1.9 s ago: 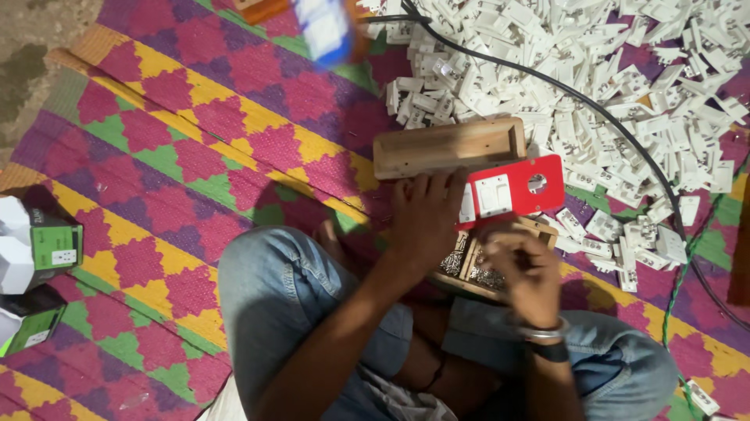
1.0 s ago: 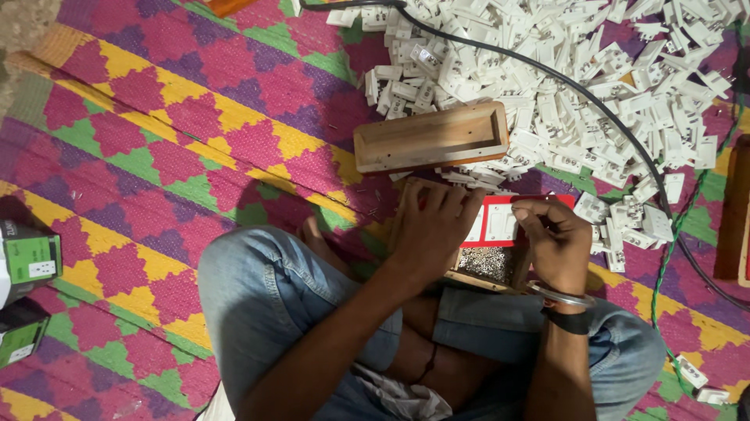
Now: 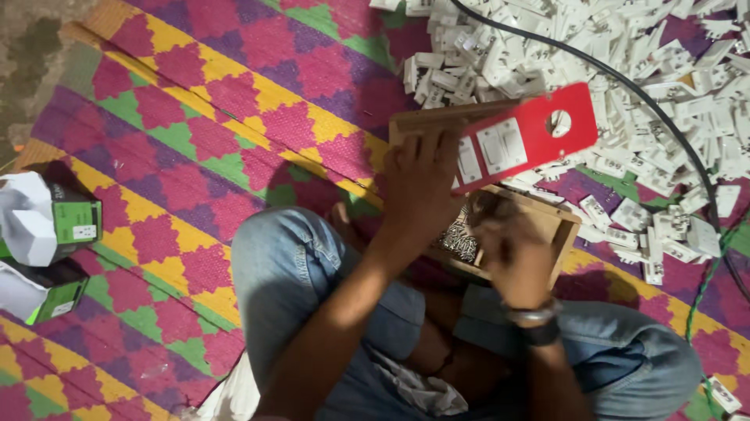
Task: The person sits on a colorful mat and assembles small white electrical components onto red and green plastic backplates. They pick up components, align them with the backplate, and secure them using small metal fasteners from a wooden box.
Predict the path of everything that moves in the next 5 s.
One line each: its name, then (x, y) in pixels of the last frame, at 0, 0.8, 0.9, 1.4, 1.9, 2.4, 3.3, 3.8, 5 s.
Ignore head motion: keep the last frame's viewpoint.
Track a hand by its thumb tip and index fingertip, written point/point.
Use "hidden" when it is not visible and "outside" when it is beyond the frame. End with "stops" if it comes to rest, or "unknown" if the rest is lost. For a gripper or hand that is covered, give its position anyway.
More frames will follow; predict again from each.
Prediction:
red faceplate fitted with white switches: (498, 146) (519, 205) (525, 215) (525, 224) (547, 213) (525, 169) (522, 192) (523, 203) (515, 186)
left hand: (463, 191)/(457, 130) (477, 220)/(505, 168) (480, 231)/(511, 182) (499, 224)/(524, 190) (508, 265)/(559, 217) (496, 233)/(523, 163) (485, 215)/(517, 208) (489, 230)/(513, 232) (478, 210)/(496, 212)
right hand: (484, 229)/(492, 223) (546, 221)/(543, 213) (544, 217)/(543, 211) (539, 215)/(557, 215) (606, 209)/(611, 195) (547, 233)/(548, 219) (557, 219)/(552, 213) (557, 212)/(549, 210) (489, 253)/(502, 250)

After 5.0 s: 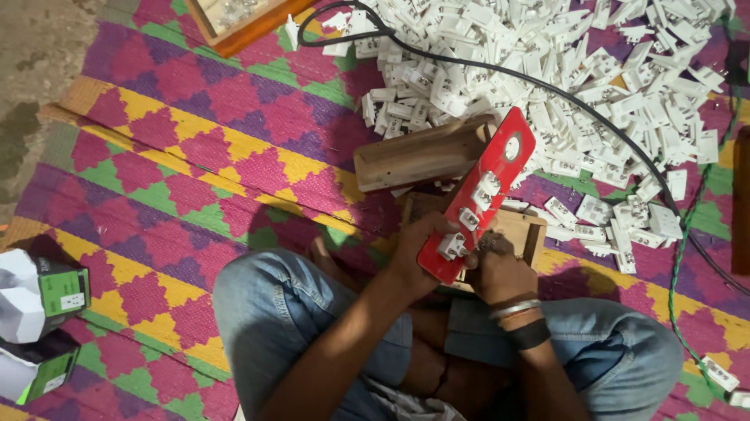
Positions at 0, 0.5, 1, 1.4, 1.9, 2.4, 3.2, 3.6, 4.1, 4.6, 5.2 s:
red faceplate fitted with white switches: (478, 196) (480, 199) (488, 206) (490, 208) (487, 207) (485, 207) (487, 205) (488, 205) (495, 207) stops
left hand: (449, 224)/(466, 224) (455, 225)/(483, 216) (468, 241)/(488, 195) (474, 241)/(491, 201) (470, 241)/(485, 195) (472, 238)/(487, 188) (471, 239)/(489, 191) (474, 238)/(490, 192) (478, 239)/(497, 198) (474, 236)/(491, 188) (477, 241)/(493, 189)
right hand: (471, 264)/(483, 259) (506, 228)/(500, 227) (512, 222)/(505, 220) (509, 220)/(505, 220) (504, 221)/(506, 216) (501, 223)/(506, 212) (503, 223)/(507, 215) (502, 221)/(508, 213) (510, 215)/(511, 224) (508, 219)/(514, 214) (505, 217)/(513, 218)

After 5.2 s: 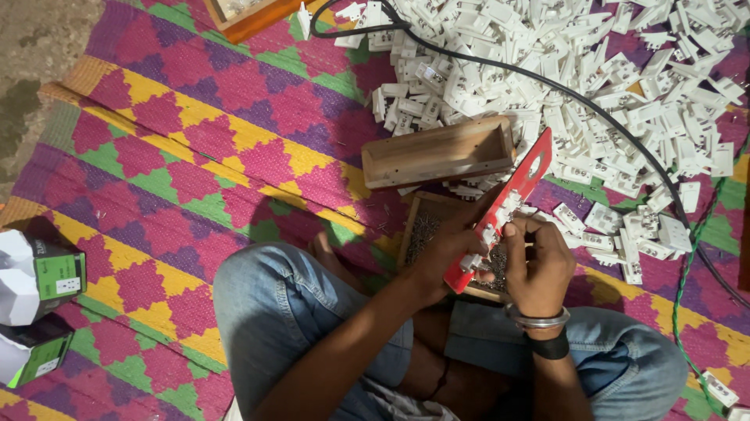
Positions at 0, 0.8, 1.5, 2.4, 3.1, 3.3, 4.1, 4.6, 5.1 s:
red faceplate fitted with white switches: (500, 212) (502, 215) (473, 195) (476, 190) (481, 199) (485, 201) (509, 224) (508, 226) (504, 227)
left hand: (481, 248)/(500, 196) (482, 251)/(500, 200) (447, 216)/(474, 202) (463, 213)/(477, 206) (467, 232)/(479, 177) (473, 234)/(484, 181) (494, 262)/(519, 204) (487, 265)/(509, 212) (494, 258)/(511, 211)
right hand: (510, 225)/(518, 226) (530, 224)/(520, 240) (537, 241)/(520, 204) (476, 263)/(475, 245) (475, 264)/(480, 250) (479, 267)/(477, 253) (534, 224)/(533, 220) (532, 224)/(529, 220) (525, 219)/(529, 218)

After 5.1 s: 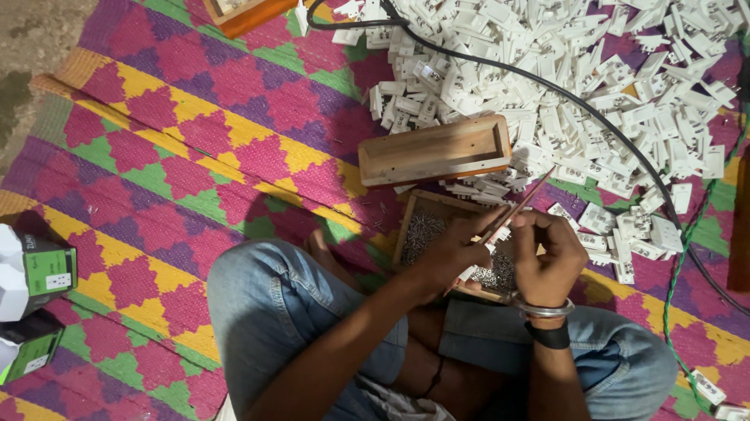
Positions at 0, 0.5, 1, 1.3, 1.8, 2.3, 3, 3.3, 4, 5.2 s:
red faceplate fitted with white switches: (502, 226) (500, 224) (501, 224) (502, 223) (503, 225) (507, 229) (512, 233) (497, 213) (490, 202) (502, 218)
left hand: (491, 256)/(509, 210) (485, 261)/(502, 209) (488, 256)/(507, 208) (490, 257)/(513, 204) (486, 267)/(503, 210) (492, 268)/(511, 214) (490, 275)/(511, 225) (478, 248)/(484, 208) (474, 227)/(480, 194) (491, 255)/(495, 220)
right hand: (523, 217)/(526, 217) (521, 221)/(525, 217) (522, 221)/(528, 211) (521, 222)/(529, 212) (522, 221)/(528, 215) (538, 218)/(544, 223) (537, 224)/(552, 231) (518, 233)/(529, 230) (473, 265)/(476, 250) (518, 225)/(516, 223)

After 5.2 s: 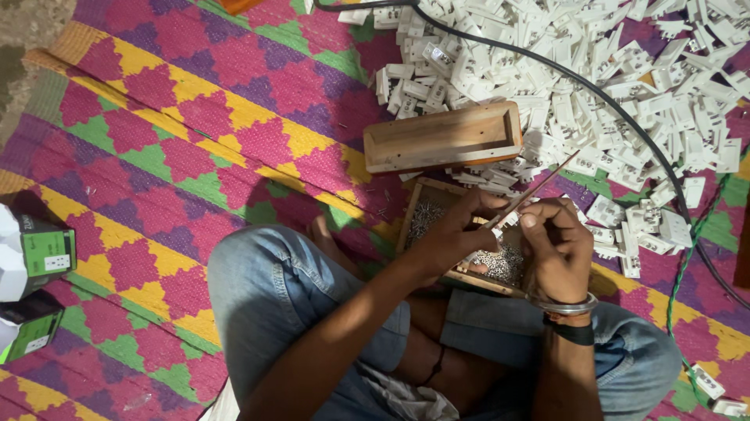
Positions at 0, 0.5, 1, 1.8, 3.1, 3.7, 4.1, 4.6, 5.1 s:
red faceplate fitted with white switches: (511, 208) (506, 211) (505, 215) (513, 220) (440, 146) (413, 120) (217, 63) (201, 72) (201, 72)
long wooden switch box with orange sides: (443, 138) (443, 138) (443, 138) (443, 138) (443, 138) (411, 139) (232, 79) (217, 82) (217, 82)
red faceplate with empty cutouts: hidden hidden hidden hidden outside outside outside outside (465, 157)
long wooden switch box: (744, 234) (744, 234) (744, 234) (744, 234) (744, 234) (744, 234) (744, 234) outside (446, 163)
left hand: (498, 245)/(503, 210) (494, 244)/(500, 210) (496, 244)/(502, 209) (505, 256)/(509, 220) (424, 187)/(413, 129) (413, 152)/(408, 85) (248, 90)/(198, 38) (284, 124)/(258, 64) (470, 193)/(454, 145)
right hand: (527, 216)/(525, 214) (521, 216)/(520, 213) (524, 218)/(522, 215) (532, 216)/(547, 223) (554, 203)/(544, 206) (519, 204)/(524, 199) (521, 223)/(535, 214) (733, 224)/outside (441, 229)/(490, 191)

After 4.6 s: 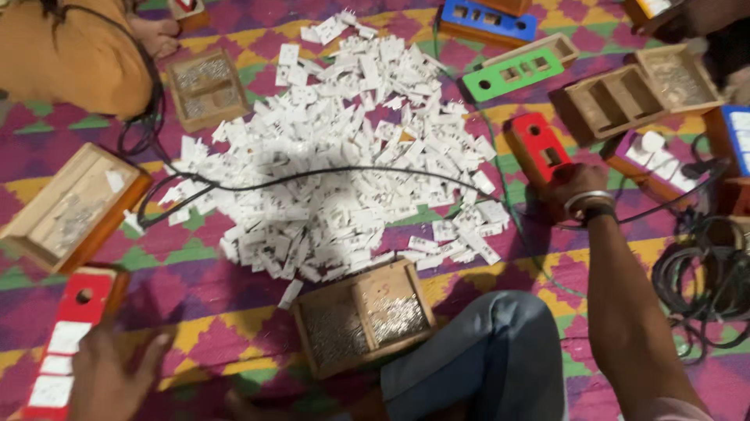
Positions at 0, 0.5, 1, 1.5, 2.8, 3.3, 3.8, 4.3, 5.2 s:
red faceplate with empty cutouts: (548, 161) (317, 268) (353, 277) (405, 232) (190, 258) (183, 266) (183, 269) (190, 264) (197, 267)
long wooden switch box: (543, 171) (307, 280) (280, 310) (228, 337) stops
left hand: (167, 336)/(120, 304) (325, 297)/(303, 267) (290, 315)/(263, 272) (227, 333)/(213, 313) (100, 333)/(133, 277) (91, 345)/(129, 286) (93, 341)/(128, 287) (97, 341)/(137, 285) (109, 332)/(145, 279)
right hand: (529, 187)/(553, 170) (331, 335)/(347, 282) (381, 289)/(373, 269) (413, 262)/(412, 247) (375, 232)/(361, 220) (421, 204)/(422, 194) (447, 200)/(448, 191) (465, 205)/(461, 198) (456, 212)/(480, 188)

